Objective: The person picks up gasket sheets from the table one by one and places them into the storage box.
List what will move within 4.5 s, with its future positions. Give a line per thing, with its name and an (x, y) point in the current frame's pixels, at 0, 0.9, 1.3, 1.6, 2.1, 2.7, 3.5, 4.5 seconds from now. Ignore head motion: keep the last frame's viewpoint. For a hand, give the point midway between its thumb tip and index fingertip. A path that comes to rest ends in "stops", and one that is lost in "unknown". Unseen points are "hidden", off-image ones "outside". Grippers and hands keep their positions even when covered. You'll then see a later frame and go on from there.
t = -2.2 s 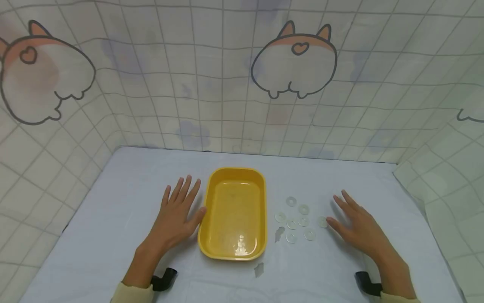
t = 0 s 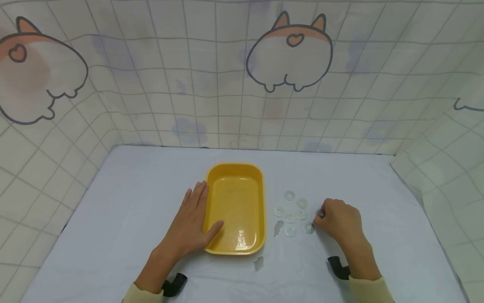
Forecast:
metal washer gasket: (321, 214) (319, 205) (303, 196) (293, 196) (274, 196) (262, 200) (255, 205) (250, 219)
right hand: (318, 215) (313, 205) (298, 196) (288, 197) (271, 195) (260, 200) (253, 205) (260, 197)

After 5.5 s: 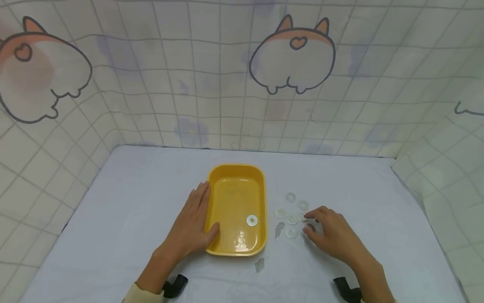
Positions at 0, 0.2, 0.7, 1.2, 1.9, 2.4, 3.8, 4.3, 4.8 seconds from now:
metal washer gasket: (310, 229) (310, 229) (310, 230) (309, 229) (309, 229) (308, 228) (303, 216) (293, 207) (284, 198)
right hand: (301, 222) (303, 223) (306, 227) (305, 227) (306, 228) (306, 229) (300, 215) (288, 207) (280, 199)

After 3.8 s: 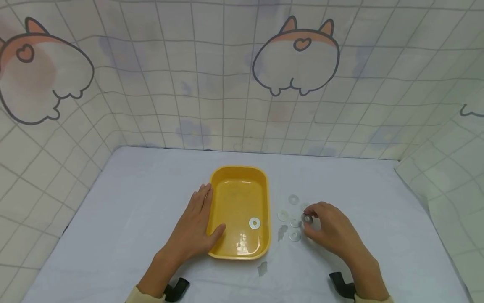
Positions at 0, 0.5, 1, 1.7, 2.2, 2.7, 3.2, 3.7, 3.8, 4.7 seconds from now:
metal washer gasket: (307, 218) (296, 210) (287, 200) (272, 205) (259, 211) (251, 216) (247, 215) (244, 213) (242, 214) (243, 226)
right hand: (303, 217) (292, 209) (283, 201) (270, 205) (257, 212) (249, 216) (246, 215) (243, 213) (242, 213) (278, 215)

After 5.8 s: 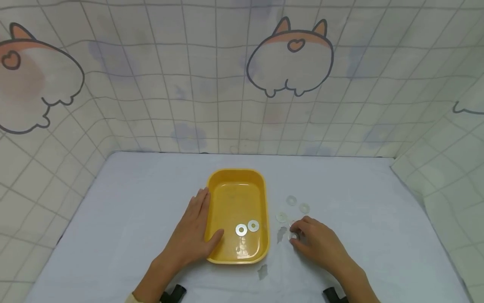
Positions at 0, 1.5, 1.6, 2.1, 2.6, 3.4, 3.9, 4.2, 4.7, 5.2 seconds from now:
metal washer gasket: (294, 237) (293, 236) (292, 237) (293, 236) (294, 237) (293, 238) (291, 238) (291, 235) (287, 227) (283, 219)
right hand: (289, 234) (293, 238) (294, 239) (295, 239) (294, 239) (291, 235) (289, 236) (288, 233) (285, 226) (281, 219)

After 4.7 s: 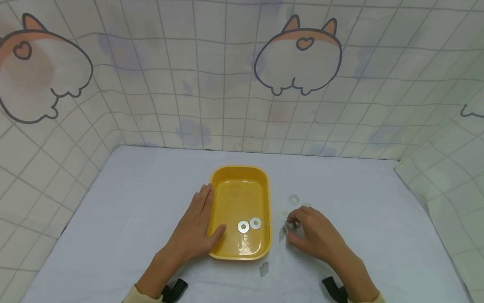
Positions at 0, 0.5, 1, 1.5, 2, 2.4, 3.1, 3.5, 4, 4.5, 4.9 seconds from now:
metal washer gasket: (290, 226) (287, 217) (283, 211) (276, 205) (270, 202) (262, 201) (257, 197) (254, 194) (250, 193) (243, 201) (243, 201)
right hand: (288, 225) (284, 218) (281, 211) (275, 206) (267, 203) (262, 201) (256, 197) (254, 195) (251, 194) (243, 192) (255, 193)

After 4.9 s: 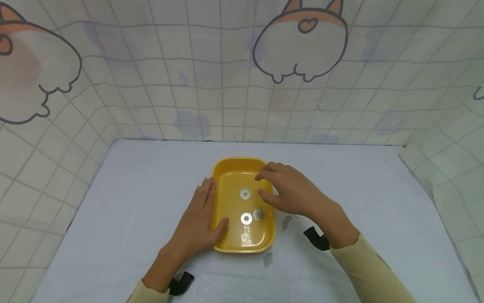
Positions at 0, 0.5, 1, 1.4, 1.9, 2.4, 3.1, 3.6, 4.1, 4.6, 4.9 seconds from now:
right hand: (257, 187) (276, 191) (287, 197) (296, 202) (305, 207) (307, 209) stops

